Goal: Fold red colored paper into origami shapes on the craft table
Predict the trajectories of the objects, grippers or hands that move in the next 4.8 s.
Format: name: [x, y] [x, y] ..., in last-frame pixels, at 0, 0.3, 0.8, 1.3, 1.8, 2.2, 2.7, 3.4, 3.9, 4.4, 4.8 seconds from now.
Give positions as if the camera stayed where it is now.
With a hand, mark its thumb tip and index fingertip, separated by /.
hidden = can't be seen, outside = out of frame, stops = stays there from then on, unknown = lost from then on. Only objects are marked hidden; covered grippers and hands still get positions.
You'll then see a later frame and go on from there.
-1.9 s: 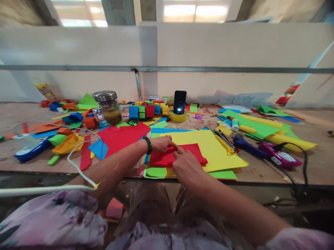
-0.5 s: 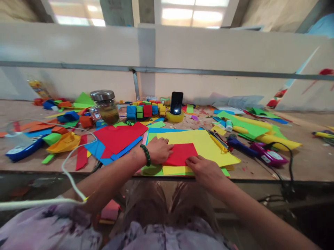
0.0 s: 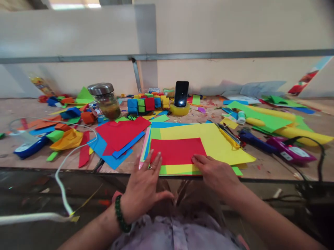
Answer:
creased red paper sheet: [177, 151] [178, 150] [178, 148] [178, 149] [179, 150] [179, 148] [178, 149] [181, 149] [182, 152] [172, 135] [151, 138]
left hand: [176, 194]/[166, 157] [151, 181]/[145, 160] [182, 182]/[178, 165] [172, 180]/[172, 163] [150, 177]/[148, 163] [181, 187]/[177, 158] [152, 174]/[150, 160] [175, 178]/[169, 155] [165, 163]/[159, 149] [152, 138]/[149, 132] [144, 157]/[158, 149]
right hand: [206, 166]/[192, 159] [206, 166]/[193, 158] [185, 167]/[178, 166] [200, 165]/[193, 166] [222, 165]/[206, 166] [185, 164]/[177, 166] [210, 167]/[196, 166] [212, 164]/[200, 164] [198, 148]/[202, 138] [212, 138]/[209, 127] [206, 147]/[204, 146]

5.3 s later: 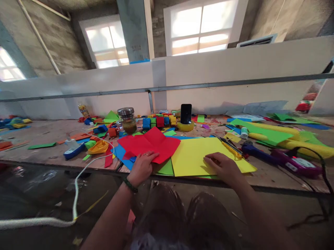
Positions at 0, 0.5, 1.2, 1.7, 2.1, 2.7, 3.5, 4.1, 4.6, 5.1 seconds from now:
creased red paper sheet: [152, 145] [139, 142] stops
yellow paper sheet: [204, 156] [204, 156] [202, 151] [194, 148] [196, 145] [198, 149] [201, 151] [201, 151] [196, 158] [196, 158]
green paper sheet: [166, 169] [166, 169] [166, 169] [192, 160] [191, 155] [167, 161] stops
left hand: [148, 162]/[158, 154] [177, 181]/[176, 156] [174, 155]/[171, 164] [173, 169]/[173, 158] [169, 153]/[167, 154] [169, 151]/[168, 155] [170, 152]/[170, 156] [170, 152]/[171, 155] [169, 127]/[167, 126] unknown
right hand: [205, 158]/[205, 160] [203, 172]/[203, 157] [221, 171]/[224, 174] [213, 168]/[213, 161] [217, 167]/[215, 165] [195, 176]/[194, 168] stops

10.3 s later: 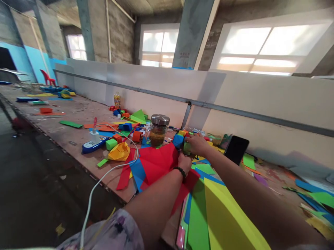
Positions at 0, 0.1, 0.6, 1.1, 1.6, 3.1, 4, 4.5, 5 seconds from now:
green origami cube: [187, 147] [187, 147] [198, 144] [208, 148] [206, 149] [206, 150] [204, 151] [202, 151] [200, 150]
left hand: [191, 150]/[189, 149] [192, 154]/[188, 148] [195, 150]/[190, 143] [206, 151]/[198, 147] [205, 149]/[199, 144] [199, 149]/[199, 147] [196, 147]/[199, 150] [196, 145]/[198, 147] [197, 145]/[197, 147]
right hand: [190, 148]/[186, 142] [190, 148]/[185, 143] [202, 148]/[198, 136] [209, 153]/[207, 138] [207, 153]/[204, 142] [207, 157]/[202, 141] [205, 158]/[199, 145] [206, 149]/[199, 138] [198, 155]/[197, 142]

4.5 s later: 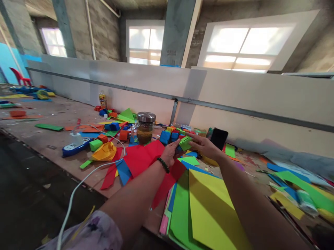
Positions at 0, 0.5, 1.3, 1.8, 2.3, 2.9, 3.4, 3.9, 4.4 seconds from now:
green origami cube: [186, 144] [184, 143] [183, 142] [182, 142] [182, 143] [182, 143] [180, 142] [171, 140] [172, 143]
left hand: [180, 139]/[182, 141] [181, 139]/[181, 141] [183, 147]/[184, 134] [185, 148]/[184, 137] [182, 149]/[181, 140] [181, 149]/[180, 139] unknown
right hand: [188, 142]/[183, 132] [182, 148]/[181, 136] [185, 150]/[182, 135] [183, 150]/[180, 136] unknown

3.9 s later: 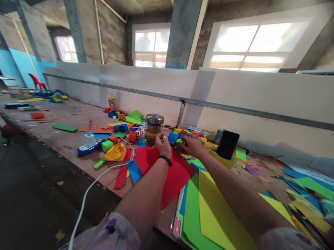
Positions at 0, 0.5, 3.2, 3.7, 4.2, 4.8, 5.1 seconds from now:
yellow paper sheet: [226, 207] [226, 207] [226, 207] [226, 207] [226, 207] [240, 217] [241, 212]

